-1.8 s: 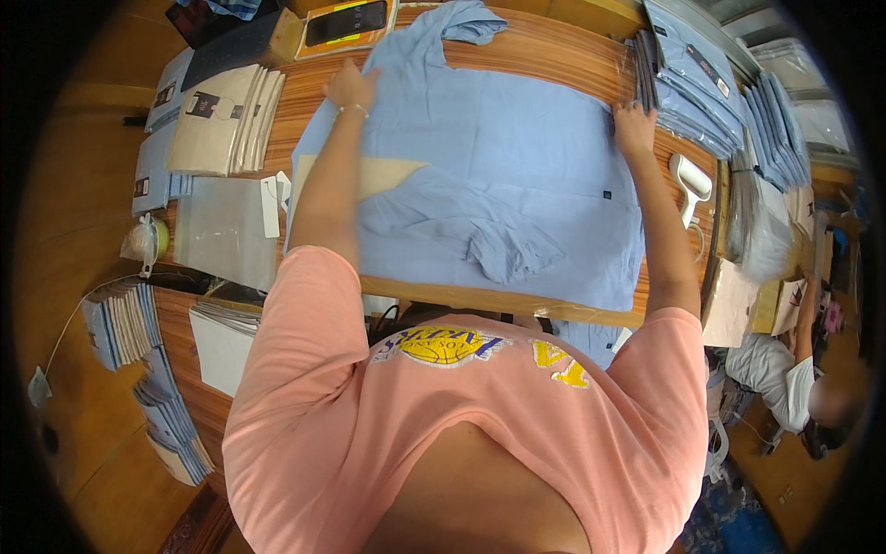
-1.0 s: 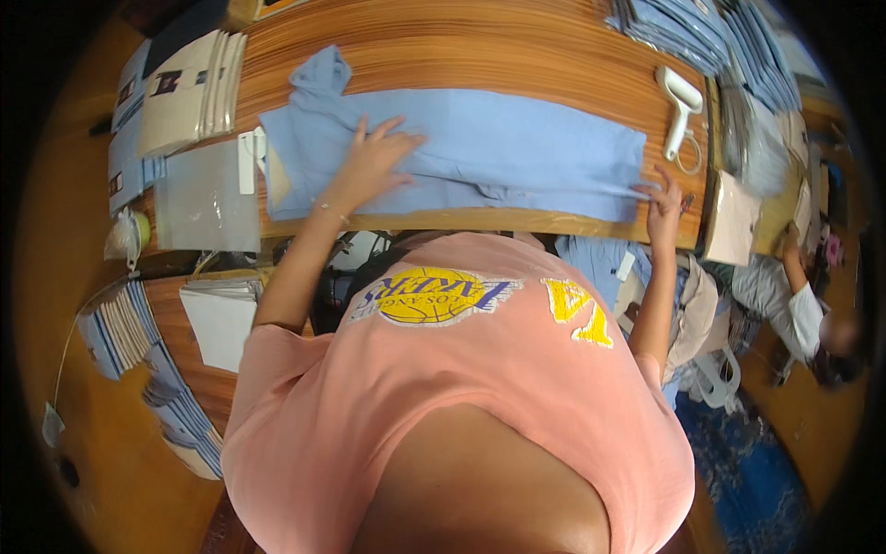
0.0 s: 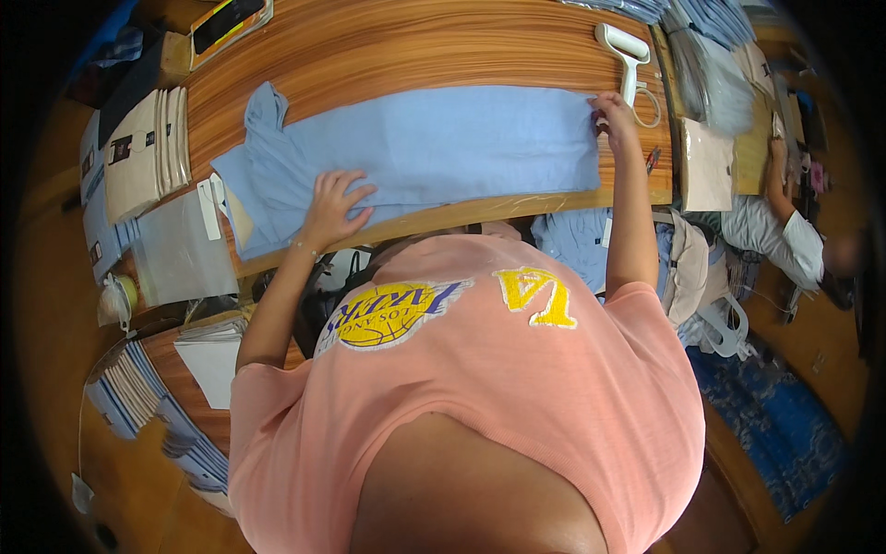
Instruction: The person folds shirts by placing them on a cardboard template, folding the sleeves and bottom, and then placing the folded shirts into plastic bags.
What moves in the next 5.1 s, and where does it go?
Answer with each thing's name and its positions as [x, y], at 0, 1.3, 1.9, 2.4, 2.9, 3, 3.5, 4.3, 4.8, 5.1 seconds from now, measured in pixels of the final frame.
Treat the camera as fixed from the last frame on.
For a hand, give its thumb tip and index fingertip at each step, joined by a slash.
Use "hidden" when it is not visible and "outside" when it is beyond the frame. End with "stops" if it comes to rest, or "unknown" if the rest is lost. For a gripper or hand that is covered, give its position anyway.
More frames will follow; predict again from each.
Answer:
light blue shirt: [415, 152] [345, 167] [333, 170] [376, 168] [392, 158] [401, 157] [409, 155] [393, 159] [381, 175] [366, 164]
left hand: [367, 209]/[371, 189] [240, 195]/[242, 174] [329, 201]/[329, 196] [276, 180]/[270, 165] [270, 152]/[254, 134] [344, 149]/[336, 121] [497, 151]/[497, 117] [532, 185]/[501, 135] [490, 201]/[482, 173] [290, 195]/[302, 181]
right hand: [592, 96]/[598, 99] [254, 90]/[268, 74] [275, 318]/[255, 308] [511, 120]/[510, 102] [541, 105]/[552, 96] [572, 123]/[590, 112] [570, 139]/[578, 119] [526, 129]/[512, 111] [521, 104]/[493, 112] [352, 98]/[340, 88]

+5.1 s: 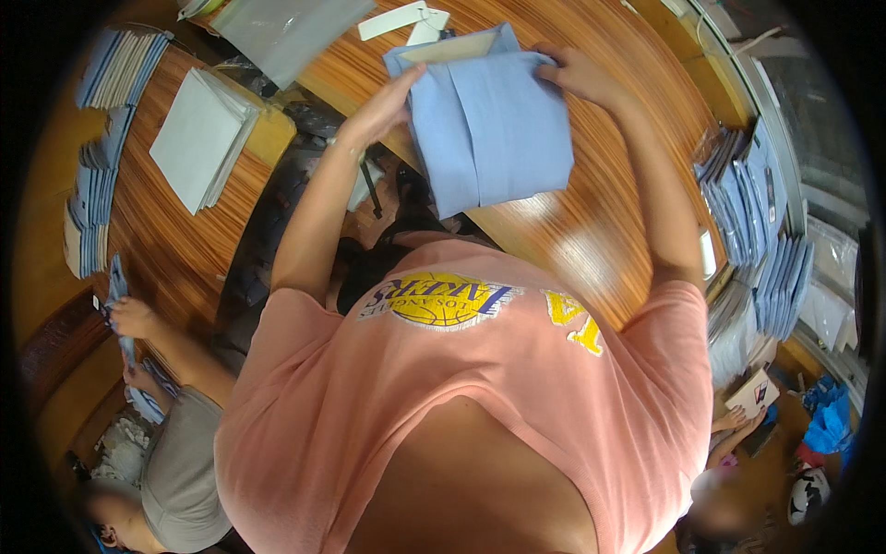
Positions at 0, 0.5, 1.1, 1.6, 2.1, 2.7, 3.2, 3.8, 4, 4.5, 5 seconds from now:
light blue shirt: [487, 125] [475, 117] [476, 117] [474, 113] [471, 110] [470, 104] [466, 103] [470, 107] [484, 87] [519, 136] [509, 149]
left hand: [425, 75]/[434, 80] [403, 79]/[403, 75] [395, 72]/[397, 71] [391, 56]/[397, 64] [414, 74]/[412, 84] [420, 102]/[414, 116] [455, 89]/[448, 63] [406, 65]/[393, 54] [424, 29]/[419, 13] [423, 152]/[425, 166] [422, 159]/[419, 155]
right hand: [539, 81]/[535, 67] [513, 60]/[522, 67] [505, 44]/[505, 50] [502, 37]/[504, 39] [512, 47]/[510, 36] [516, 75]/[522, 42] [476, 67]/[478, 42] [498, 37]/[513, 36] [547, 28]/[556, 24] [549, 237]/[538, 217] [519, 235]/[521, 230]

